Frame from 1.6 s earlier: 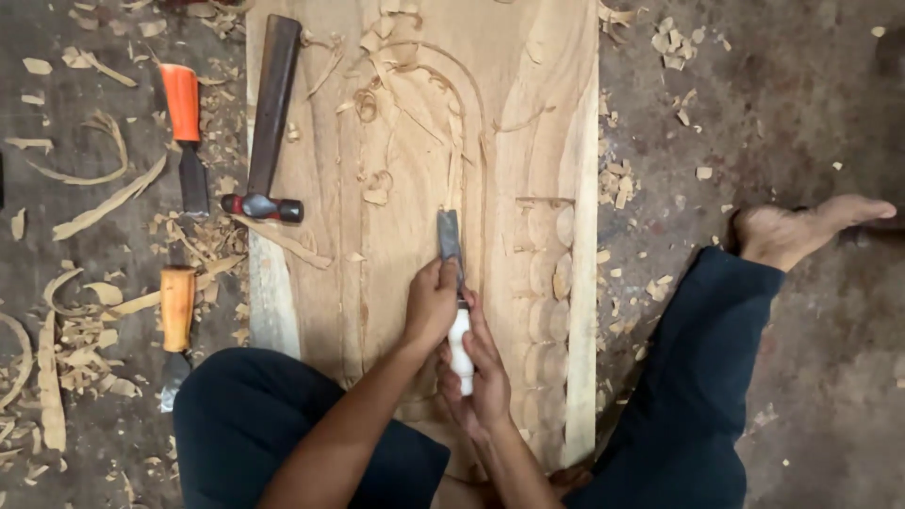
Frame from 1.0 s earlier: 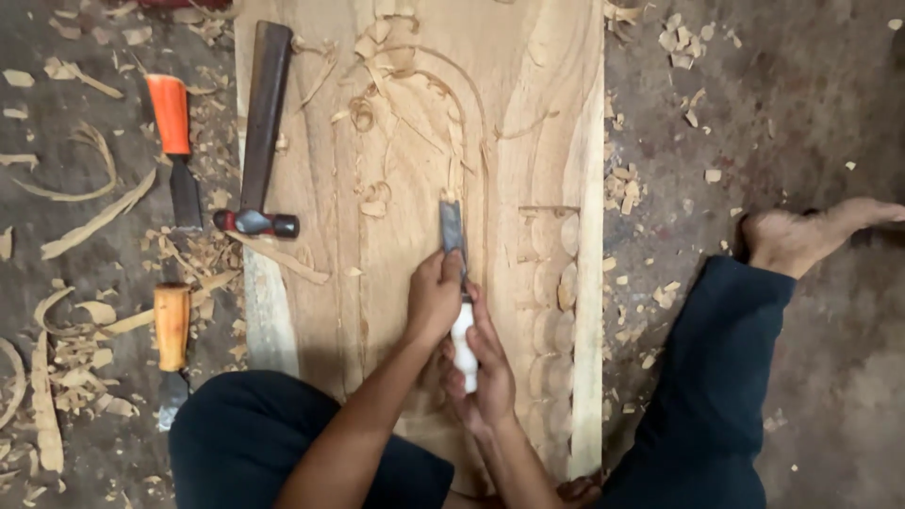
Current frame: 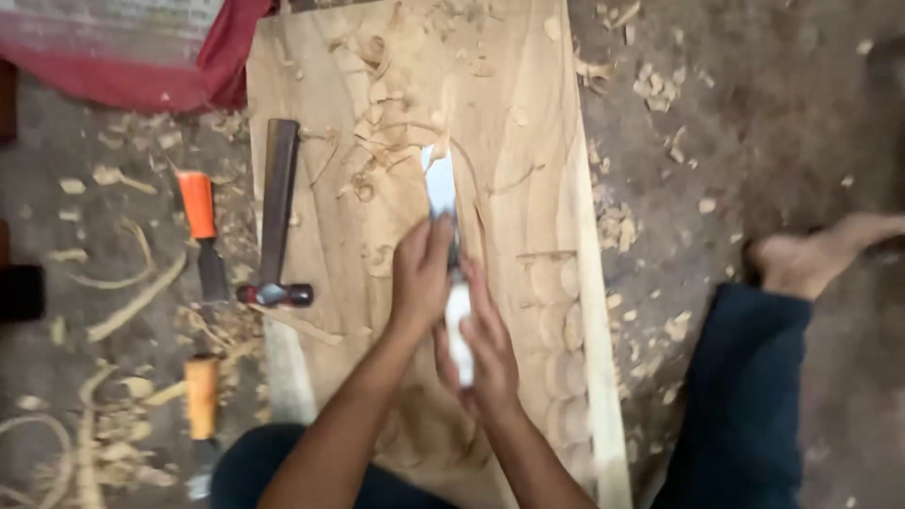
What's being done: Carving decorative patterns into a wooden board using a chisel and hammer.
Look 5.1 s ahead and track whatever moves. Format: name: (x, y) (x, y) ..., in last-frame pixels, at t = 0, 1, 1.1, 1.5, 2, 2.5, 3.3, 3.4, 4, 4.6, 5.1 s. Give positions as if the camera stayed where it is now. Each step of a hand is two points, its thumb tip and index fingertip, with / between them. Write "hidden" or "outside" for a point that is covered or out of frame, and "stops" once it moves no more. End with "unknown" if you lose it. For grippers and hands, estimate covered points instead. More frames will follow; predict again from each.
white-handled chisel: (452, 266) (479, 325) (478, 338) (478, 308) (475, 309) (489, 343) (490, 318) (489, 320) (489, 337) (490, 307) (487, 297)
left hand: (444, 233)/(457, 249) (481, 290)/(481, 292) (479, 300)/(482, 301) (482, 266)/(479, 277) (474, 267)/(475, 274) (493, 292)/(474, 304) (488, 262)/(480, 270) (486, 254)/(482, 264) (486, 299)/(474, 306) (484, 266)/(479, 272) (480, 255)/(476, 259)
right hand: (460, 289)/(454, 246) (497, 363)/(487, 327) (501, 368)/(491, 333) (499, 343)/(487, 304) (499, 339)/(482, 302) (507, 370)/(491, 331) (516, 352)/(497, 315) (512, 348)/(495, 312) (507, 369)/(492, 329) (516, 340)/(496, 305) (511, 321)/(494, 284)

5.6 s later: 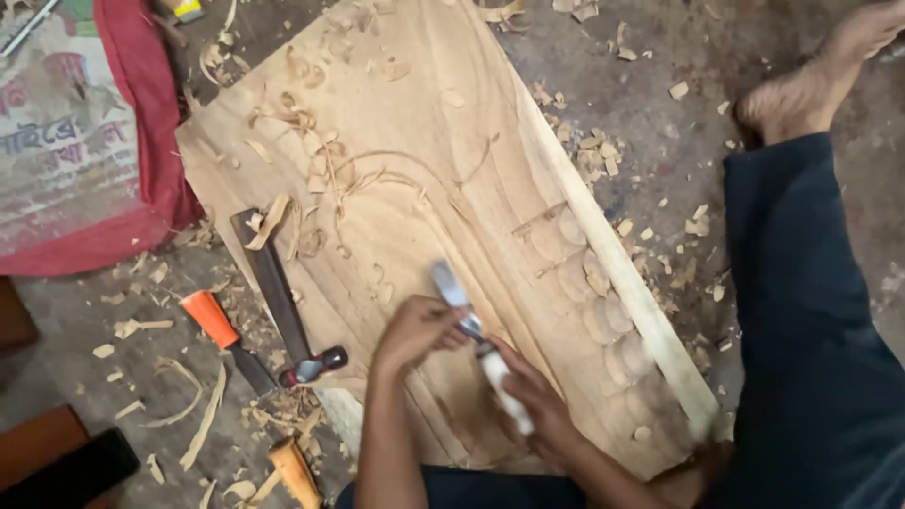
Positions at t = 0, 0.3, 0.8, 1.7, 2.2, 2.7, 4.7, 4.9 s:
white-handled chisel: (484, 348) (494, 345) (500, 350) (435, 318) (448, 402) (445, 401) (464, 389) (460, 393)
left hand: (465, 310)/(467, 321) (476, 305)/(469, 315) (480, 307)/(473, 318) (411, 279)/(422, 279) (426, 363)/(438, 365) (417, 366)/(432, 370) (437, 354)/(451, 358) (434, 359)/(449, 364)
right hand: (505, 377)/(487, 338) (518, 375)/(501, 343) (520, 371)/(505, 338) (547, 498)/(552, 453) unknown

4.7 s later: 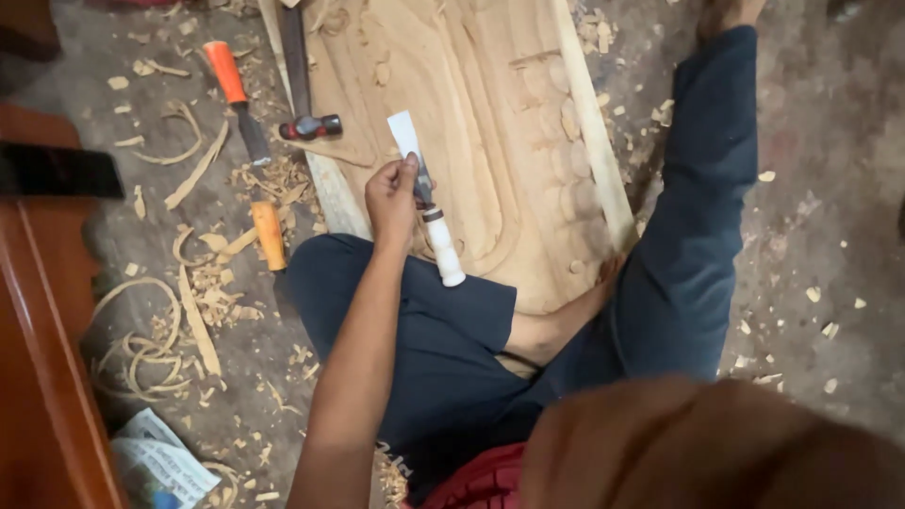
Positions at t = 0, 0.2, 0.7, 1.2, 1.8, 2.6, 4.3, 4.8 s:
white-handled chisel: (427, 201) (423, 200) (420, 200) (417, 195) (436, 202) (500, 226) hidden (723, 324)
left hand: (411, 157)/(422, 169) (408, 157)/(419, 171) (404, 158)/(414, 172) (404, 156)/(415, 170) (422, 161)/(432, 172) (418, 311)/(403, 303) (521, 294)/(525, 278) (330, 373)/(336, 358)

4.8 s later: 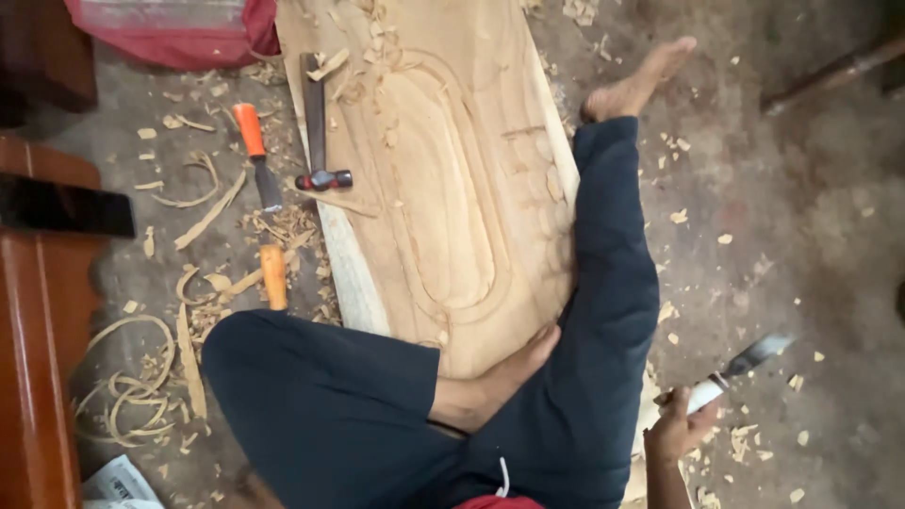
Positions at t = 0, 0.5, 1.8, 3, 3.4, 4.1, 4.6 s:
white-handled chisel: (718, 380) (577, 322) (470, 366) (449, 347) (454, 365) (446, 345) (456, 337)
left hand: (353, 414)/(357, 400) (362, 372)/(347, 343) (452, 332)/(465, 344) (434, 321)/(451, 339) (436, 323)/(454, 345) (433, 319)/(450, 338) (442, 314)/(459, 332)
right hand: (685, 394)/(702, 392) (572, 358)/(568, 346) (480, 392)/(479, 359) (491, 394)/(485, 377) (482, 379)/(479, 362) (452, 387)/(464, 348) (467, 383)/(476, 344)

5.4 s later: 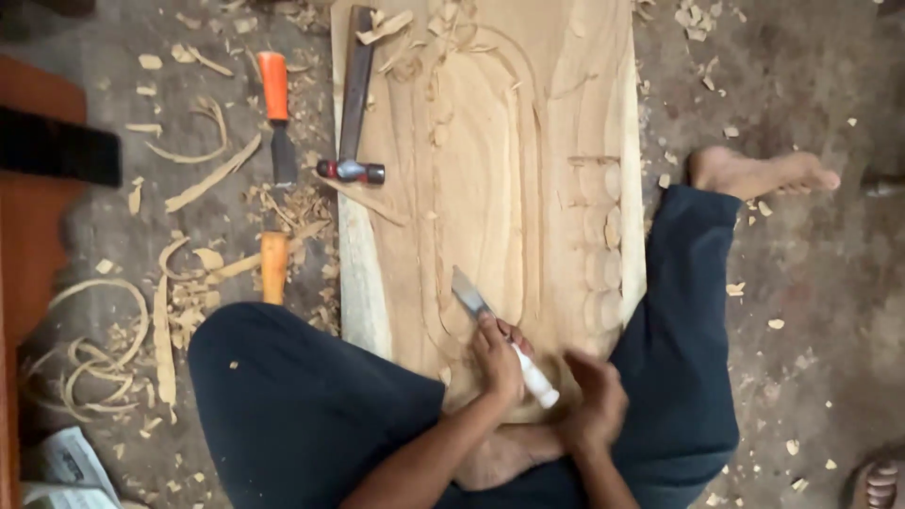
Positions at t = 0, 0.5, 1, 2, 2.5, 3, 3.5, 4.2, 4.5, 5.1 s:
white-handled chisel: (505, 336) (503, 319) (481, 333) (524, 351) (465, 396) (464, 391) (454, 345) (454, 332) (452, 327) (435, 274)
thin curved wood shaving: hidden hidden hidden (200, 86) (155, 74) stops
left hand: (482, 312)/(504, 330) (479, 301)/(501, 318) (464, 308)/(487, 324) (245, 182)/(225, 141) (453, 353)/(462, 361) (449, 345)/(462, 355) (443, 329)/(464, 339) (446, 318)/(463, 336) (445, 312)/(464, 334) (435, 270)/(454, 294)
right hand: (589, 361)/(572, 346) (601, 346)/(563, 335) (496, 390)/(497, 333) (512, 398)/(527, 361) (468, 441)/(478, 395) (466, 431)/(476, 385) (458, 391)/(466, 351) (494, 399)/(483, 375) (486, 390)/(483, 357) (480, 390)/(493, 353)

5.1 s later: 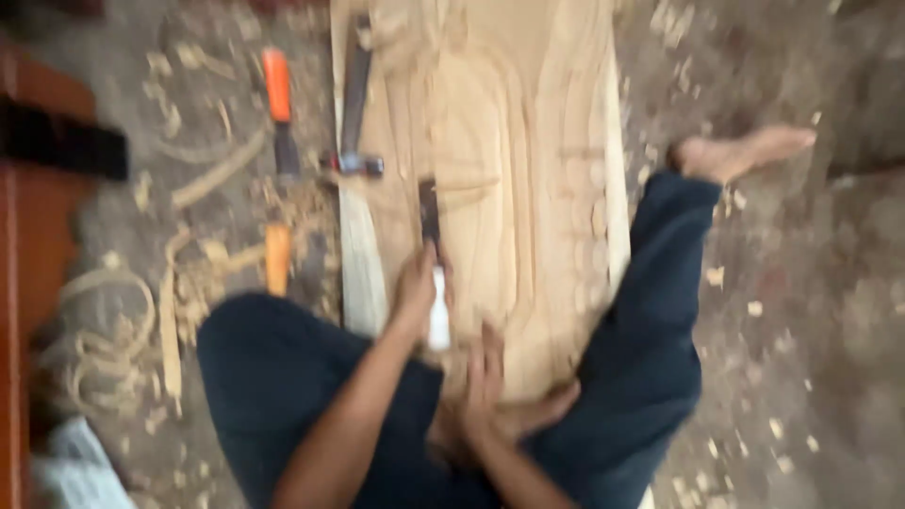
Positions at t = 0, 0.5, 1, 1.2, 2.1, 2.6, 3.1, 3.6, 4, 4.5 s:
white-handled chisel: (434, 263) (485, 333) (467, 342) (466, 329) (465, 289) (528, 342) (484, 374) (477, 403) (471, 389) (467, 369)
short flat wood shaving: hidden hidden hidden hidden hidden (449, 250) (334, 228) (201, 203) stops
left hand: (434, 260)/(452, 282) (476, 310)/(481, 309) (460, 307)/(472, 320) (459, 301)/(471, 313) (449, 243)/(460, 256) (464, 266)/(453, 242) (461, 325)/(463, 333) (466, 357)/(479, 371) (461, 345)/(473, 356) (456, 326)/(468, 338)
right hand: (477, 367)/(488, 334) (478, 376)/(489, 341) (475, 372)/(482, 336) (474, 365)/(480, 329) (465, 304)/(471, 269) (526, 385)/(539, 346) (492, 417)/(499, 379) (483, 443)/(490, 403) (476, 427)/(483, 386) (473, 406)/(481, 365)

